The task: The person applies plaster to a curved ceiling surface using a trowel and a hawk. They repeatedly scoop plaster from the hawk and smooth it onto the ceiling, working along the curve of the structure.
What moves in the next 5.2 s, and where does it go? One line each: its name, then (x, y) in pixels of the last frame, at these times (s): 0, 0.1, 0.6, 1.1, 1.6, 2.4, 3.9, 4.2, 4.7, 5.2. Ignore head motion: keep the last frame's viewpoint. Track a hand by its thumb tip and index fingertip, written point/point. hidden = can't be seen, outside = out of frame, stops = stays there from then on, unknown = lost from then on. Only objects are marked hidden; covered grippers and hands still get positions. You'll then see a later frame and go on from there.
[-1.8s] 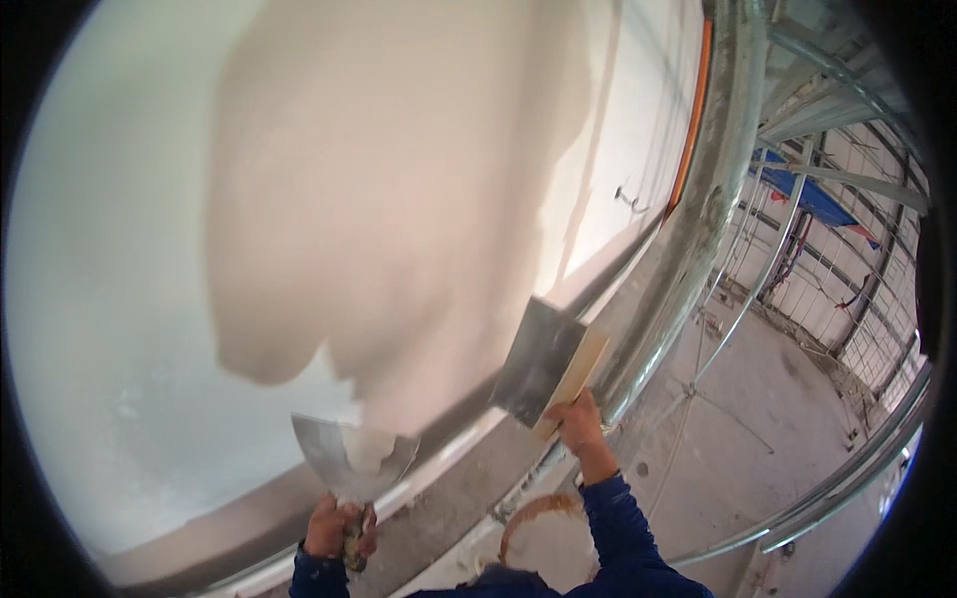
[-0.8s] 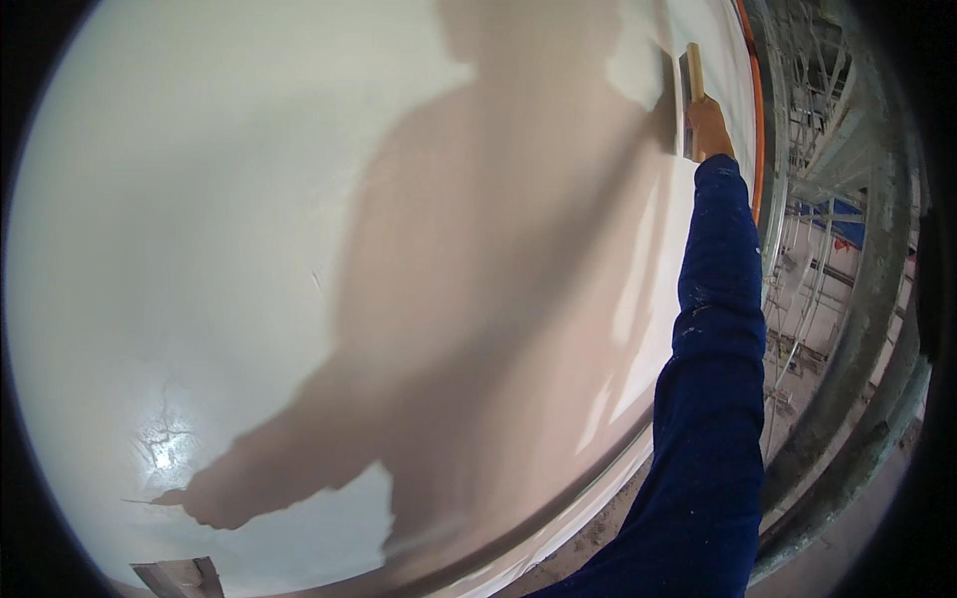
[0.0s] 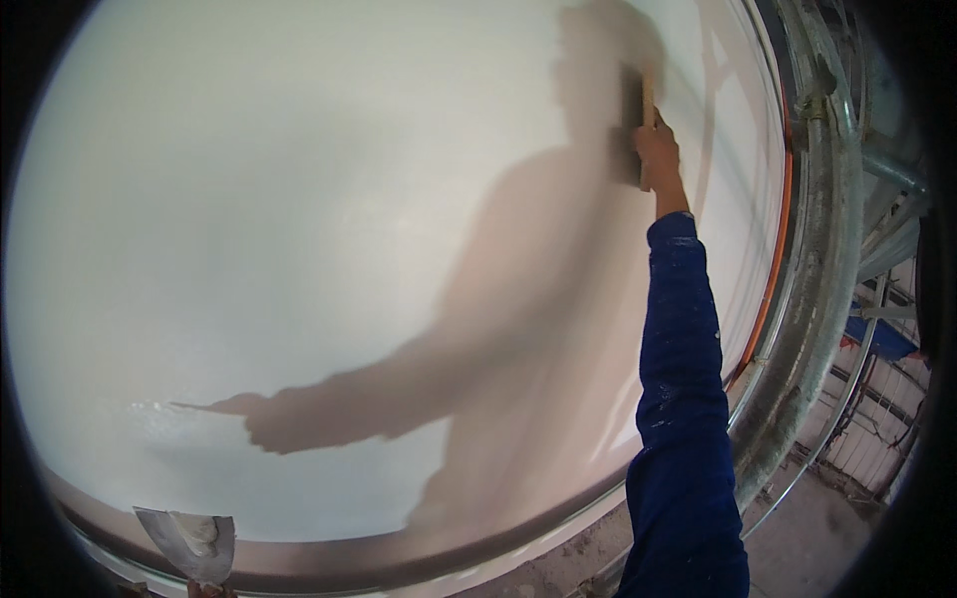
fan-shaped metal putty knife: (194, 549) (194, 486) (202, 516) (350, 586) (325, 597) (360, 576) (362, 577) (397, 570) (462, 544) (449, 551)
rectangular wooden-handled plastering blade: (639, 124) (654, 64) (602, 37) (560, 526) outside outside (587, 568) (617, 497) (634, 463) (630, 464)
left hand: (213, 587)/(214, 580) (201, 536)/(206, 525) (204, 561)/(216, 554) outside outside outside (362, 595)/(361, 587) (402, 590)/(403, 582) (468, 555)/(466, 554) (455, 564)/(453, 558)
right hand: (642, 132)/(650, 107) (659, 67)/(666, 48) (615, 44)/(612, 24) (534, 575)/(557, 522) outside outside (576, 591)/(580, 584) (600, 510)/(606, 511) (617, 475)/(623, 475) (615, 478)/(626, 472)

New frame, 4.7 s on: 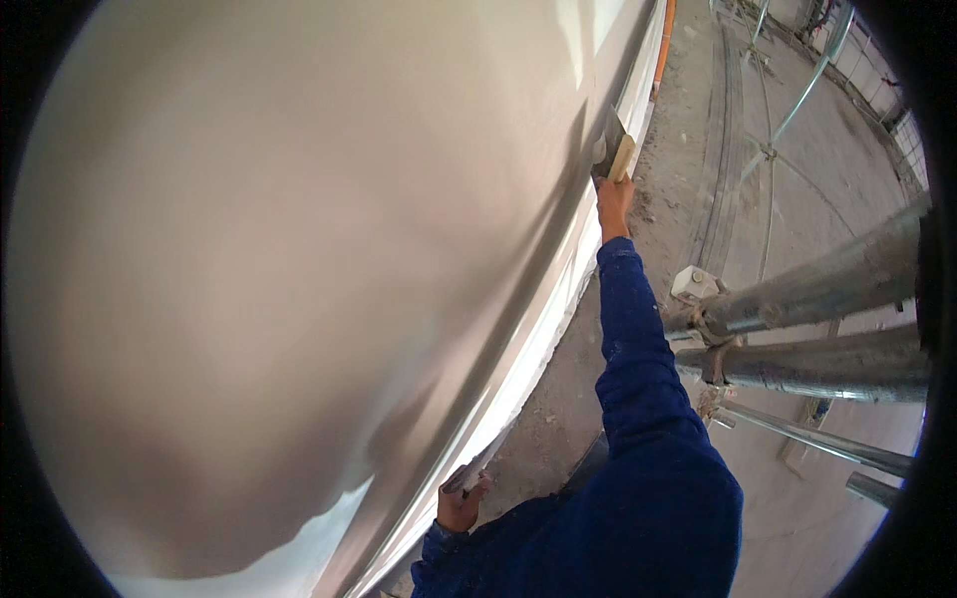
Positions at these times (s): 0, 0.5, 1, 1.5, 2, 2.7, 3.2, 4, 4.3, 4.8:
fan-shaped metal putty knife: (471, 469) (471, 462) (466, 490) (433, 532) (409, 588) (448, 578) (462, 594) (488, 468) (484, 459) (476, 482)
rectangular wooden-handled plastering blade: (615, 148) (608, 138) (590, 156) (548, 237) (473, 368) (547, 575) (547, 568) (609, 143) (600, 127) (574, 184)
left hand: (484, 480)/(483, 474) (486, 477)/(481, 466) (478, 497)/(476, 492) (452, 541)/(450, 534) (430, 597)/(423, 587) (443, 597)/(455, 584) outside/(473, 597) (491, 493)/(497, 492) (487, 482)/(494, 486) (475, 505)/(485, 510)
right hand: (600, 179)/(609, 170) (600, 166)/(609, 150) (581, 184)/(590, 168) (538, 271)/(544, 251) (475, 396)/(478, 372) (543, 586)/(541, 570) (535, 574)/(520, 566) (599, 176)/(608, 158) (597, 158)/(604, 137) (567, 220)/(572, 193)

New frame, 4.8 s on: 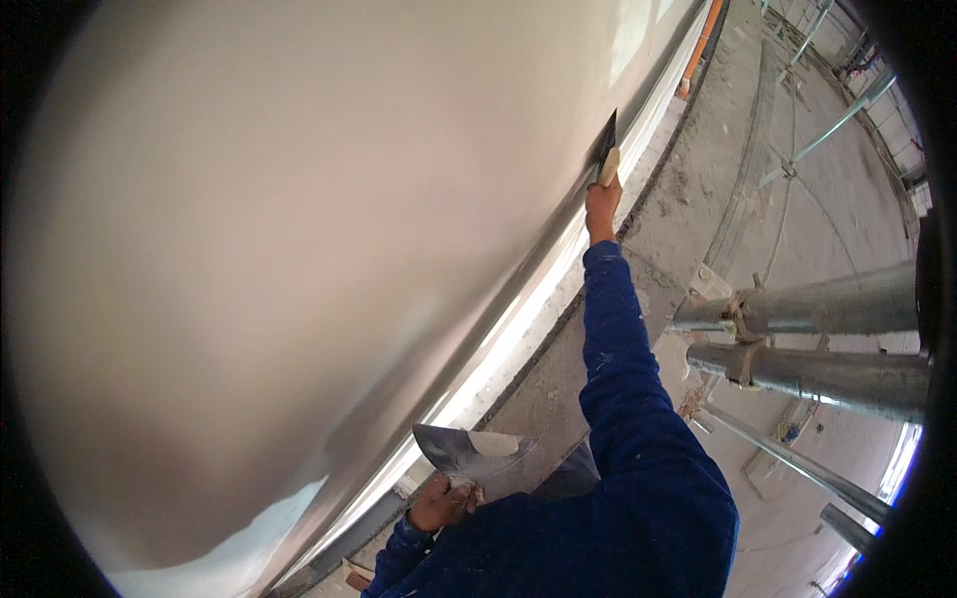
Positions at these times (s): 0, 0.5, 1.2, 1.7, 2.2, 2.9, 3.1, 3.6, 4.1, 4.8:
fan-shaped metal putty knife: (470, 459) (451, 510) (435, 541) (460, 568) (479, 533) (495, 457) (493, 459) (486, 451) (484, 445) (478, 443)
rectangular wooden-handled plastering blade: (609, 152) (529, 264) (571, 439) (556, 545) (519, 547) (683, 246) (675, 171) (675, 168) (683, 166) (657, 106)
left hand: (466, 485)/(476, 491) (456, 535)/(465, 526) (437, 565)/(449, 548) (453, 585)/(466, 576) (465, 545)/(478, 552) (486, 481)/(487, 461) (493, 474)/(491, 451) (491, 471)/(485, 456) (490, 468)/(489, 464) (486, 463)/(486, 467)
right hand: (596, 188)/(605, 161) (525, 297)/(541, 263) (549, 472)/(559, 452) (542, 554)/(546, 532) (544, 565)/(525, 536) (668, 275)/(677, 264) (660, 191)/(671, 187) (658, 186)/(667, 180) (665, 181)/(671, 179) (648, 132)/(654, 131)

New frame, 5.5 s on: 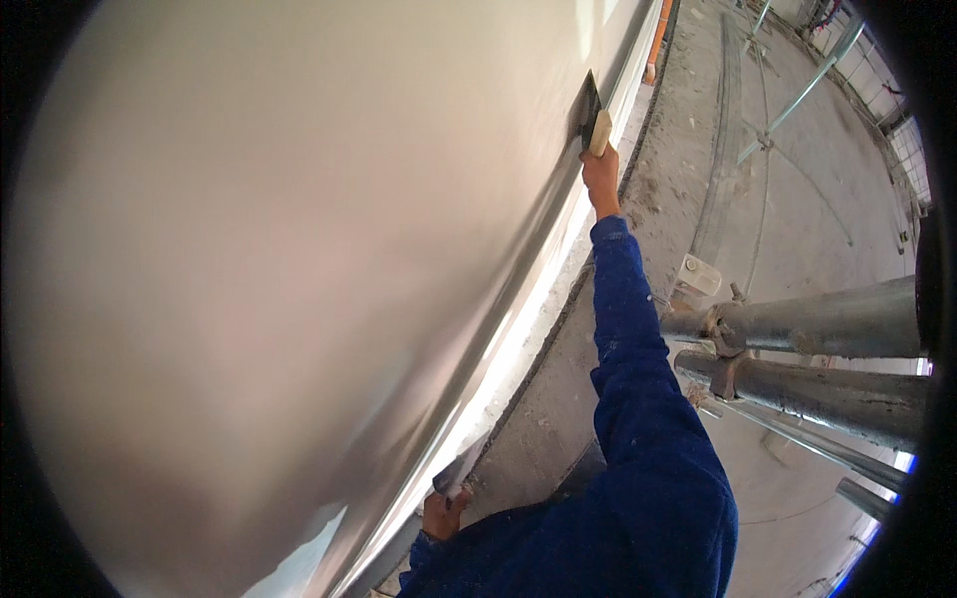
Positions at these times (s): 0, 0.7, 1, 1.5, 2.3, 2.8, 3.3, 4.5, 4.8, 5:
fan-shaped metal putty knife: (461, 471) (422, 525) (400, 561) (378, 572) outside (444, 532) (473, 473) (434, 565) (399, 586) (391, 588)
rectangular wooden-handled plastering blade: (594, 117) (474, 326) (414, 420) (424, 489) (516, 597) (610, 329) (626, 107) (495, 311) (452, 402) (429, 450)
left hand: (465, 495)/(463, 488) (437, 545)/(439, 543) (419, 577)/(422, 576) (399, 587)/(406, 583) outside (450, 558)/(458, 544) (477, 499)/(484, 502) (444, 587)/(455, 578) outside/(417, 592) outside/(412, 594)
right hand: (585, 156)/(592, 136) (470, 356)/(481, 326) (416, 438)/(425, 417) (426, 514)/(426, 495) (515, 596)/(494, 592) (592, 377)/(611, 348) (616, 137)/(625, 123) (494, 345)/(502, 310) (457, 426)/(459, 403) (435, 469)/(434, 450)

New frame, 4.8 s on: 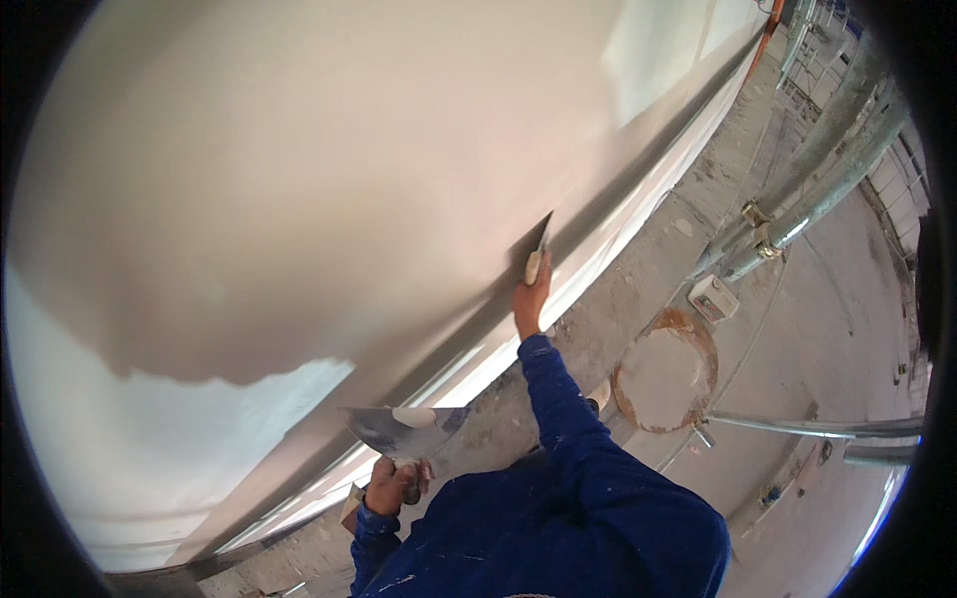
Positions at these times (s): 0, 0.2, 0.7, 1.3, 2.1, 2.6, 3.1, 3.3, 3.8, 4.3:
fan-shaped metal putty knife: (405, 435) (396, 433) (429, 458) (615, 422) (559, 346) (549, 369) (546, 370) (549, 363) (537, 368) (611, 342)
rectangular wooden-handled plastering blade: (538, 250) (502, 285) (552, 357) (662, 441) (691, 397) (674, 405) (670, 407) (668, 404) (673, 408) (666, 339)
left hand: (408, 462)/(421, 457) (397, 464)/(412, 460) (429, 492)/(446, 496) (602, 462)/(606, 465) (586, 360)/(573, 360) (579, 377)/(558, 376) (576, 377)/(551, 376) (577, 372)/(559, 373) (566, 380)/(543, 376) (611, 342)/(611, 320)
right hand: (528, 282)/(547, 249) (493, 318)/(512, 281) (545, 412)/(548, 384) (657, 462)/(656, 444) (709, 401)/(699, 392) (689, 401)/(676, 399) (684, 405)/(671, 403) (683, 402)/(669, 400) (691, 411)/(676, 409) (695, 341)/(677, 337)

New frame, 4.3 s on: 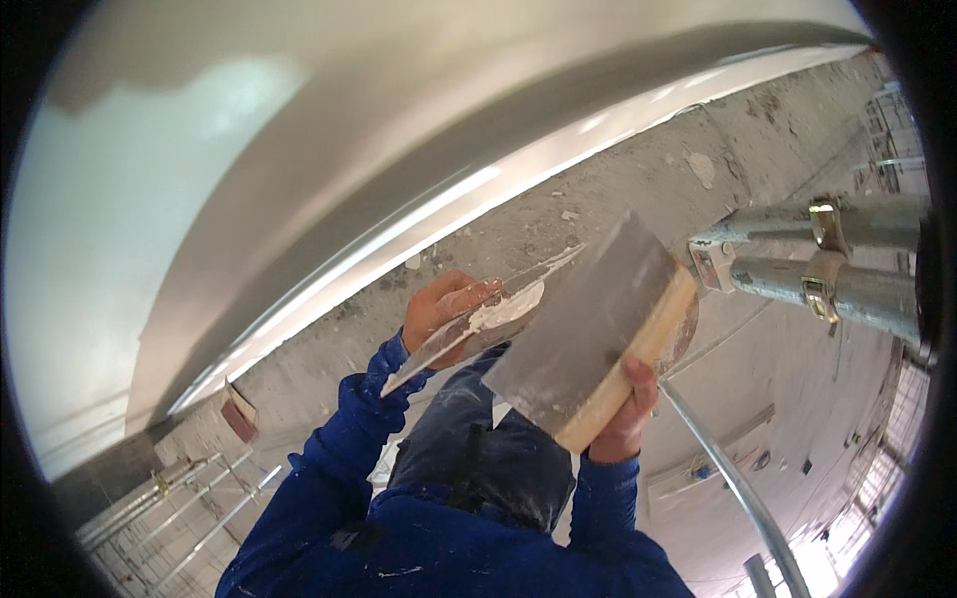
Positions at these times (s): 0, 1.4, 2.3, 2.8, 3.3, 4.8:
fan-shaped metal putty knife: (478, 317) (421, 268) (432, 265) (445, 251) (449, 238) (477, 336)
rectangular wooden-handled plastering blade: (592, 332) (739, 63) (720, 55) (696, 66) (662, 66) (668, 437)
left hand: (484, 314)/(486, 283) (435, 296)/(434, 278) (444, 298)/(444, 291) (451, 285)/(456, 279) (456, 280)/(461, 276) (402, 432)/(447, 402)
right hand: (631, 363)/(614, 332) (723, 67)/(726, 72) (705, 67)/(711, 70) (682, 83)/(684, 77) (651, 87)/(650, 77) (640, 413)/(660, 378)

